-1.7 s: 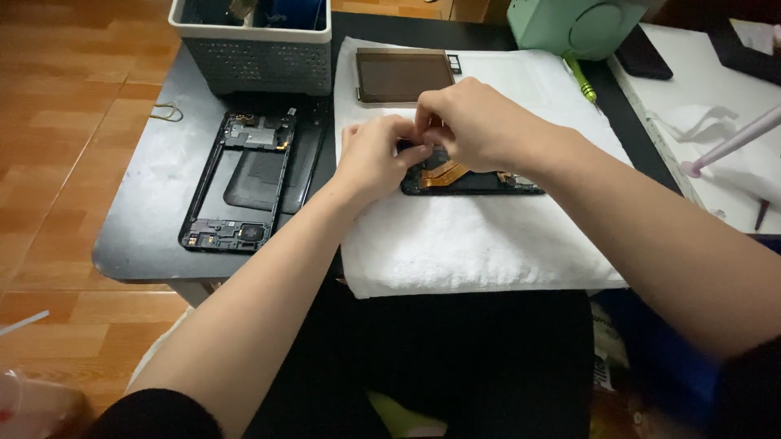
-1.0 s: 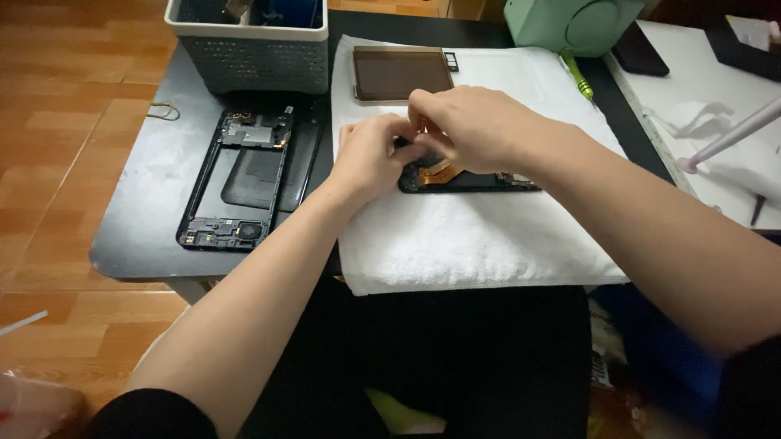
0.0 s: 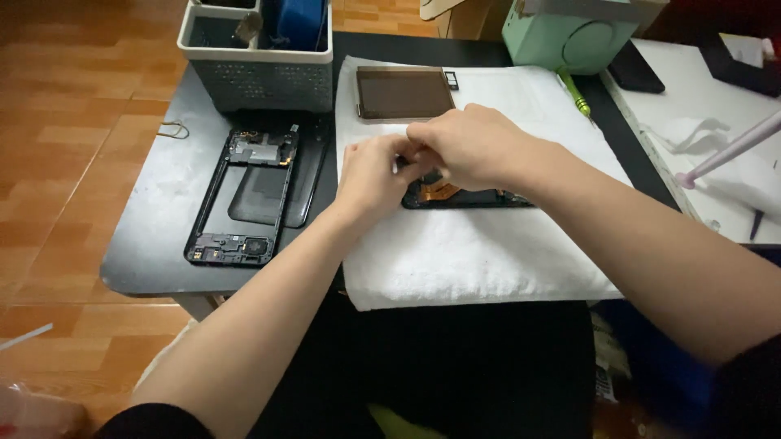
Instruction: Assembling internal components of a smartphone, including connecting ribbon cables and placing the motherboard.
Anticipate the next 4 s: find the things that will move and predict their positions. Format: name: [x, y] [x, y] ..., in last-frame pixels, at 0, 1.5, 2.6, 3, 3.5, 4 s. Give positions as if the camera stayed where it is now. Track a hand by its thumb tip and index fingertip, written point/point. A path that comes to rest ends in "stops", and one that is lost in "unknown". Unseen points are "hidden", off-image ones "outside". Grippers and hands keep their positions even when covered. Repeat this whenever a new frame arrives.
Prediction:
small silver screwdriver: hidden [493, 147] [509, 157] [505, 155] [508, 155] [501, 144]
left hand: [430, 168]/[422, 164] [386, 106]/[391, 106] [384, 114]/[401, 99] [396, 110]/[403, 110] [386, 118]/[396, 105] [408, 103]/[406, 94]
right hand: [426, 153]/[424, 155] [475, 149]/[465, 157] [488, 159]/[489, 160] [484, 157]/[485, 159] [486, 158]/[487, 159] [486, 144]/[487, 146]

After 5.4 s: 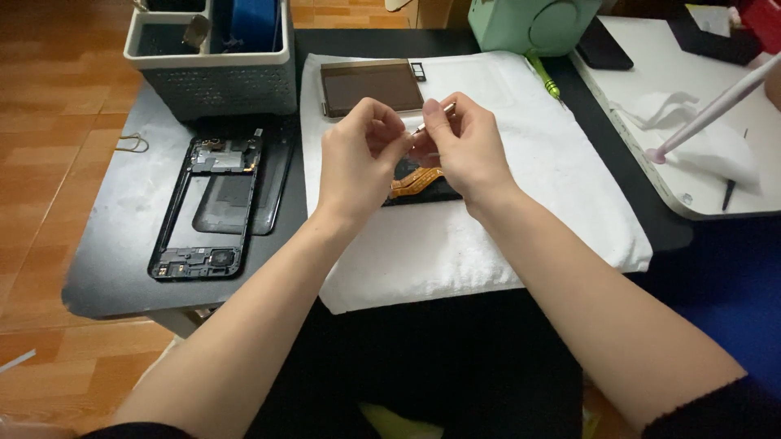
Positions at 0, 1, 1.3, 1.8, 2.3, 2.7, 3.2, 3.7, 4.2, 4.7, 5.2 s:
small silver screwdriver: [433, 119] [399, 161] [399, 160] [398, 163] [397, 161] [396, 151] [389, 140] [391, 144] [392, 147] hidden hidden
left hand: [409, 139]/[405, 127] [378, 168]/[364, 141] [380, 170]/[364, 138] [380, 177]/[365, 138] [381, 181]/[369, 134] [379, 179]/[378, 147] [387, 169]/[383, 119] [404, 180]/[393, 129] [388, 173]/[384, 127] [401, 178]/[385, 124] [391, 175]/[387, 117]
right hand: [426, 98]/[421, 125] [382, 150]/[391, 161] [382, 153]/[391, 165] [384, 149]/[391, 160] [384, 156]/[396, 166] [375, 146]/[415, 169] [385, 160]/[390, 142] [394, 149]/[405, 156] [400, 162]/[395, 159] [388, 155]/[423, 172] [401, 152]/[404, 155]

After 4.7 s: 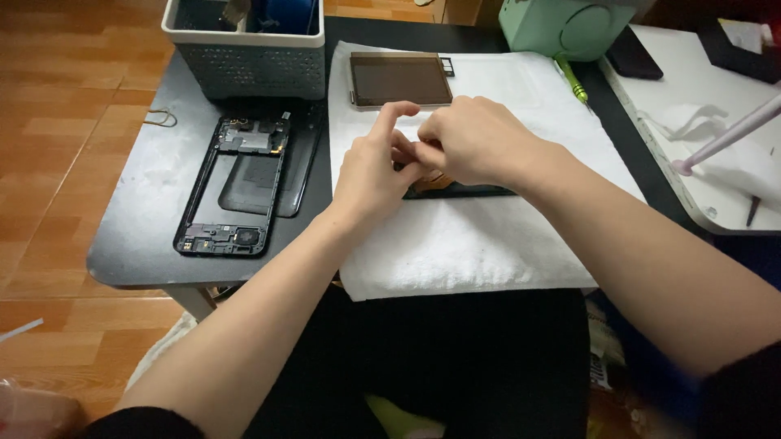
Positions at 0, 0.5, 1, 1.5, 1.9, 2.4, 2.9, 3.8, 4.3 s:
left hand: [430, 170]/[418, 114] [420, 166]/[421, 107] [424, 164]/[419, 109] [431, 174]/[426, 111] [423, 167]/[424, 113] [423, 166]/[428, 116] [424, 169]/[429, 117] [416, 168]/[430, 115] [410, 173]/[427, 126]
right hand: [418, 146]/[453, 165] [431, 144]/[433, 148] [413, 144]/[443, 159] [424, 148]/[434, 152] [418, 146]/[435, 157] [438, 155]/[426, 153] [433, 165]/[434, 164] [427, 148]/[443, 165] [505, 110]/[496, 104]

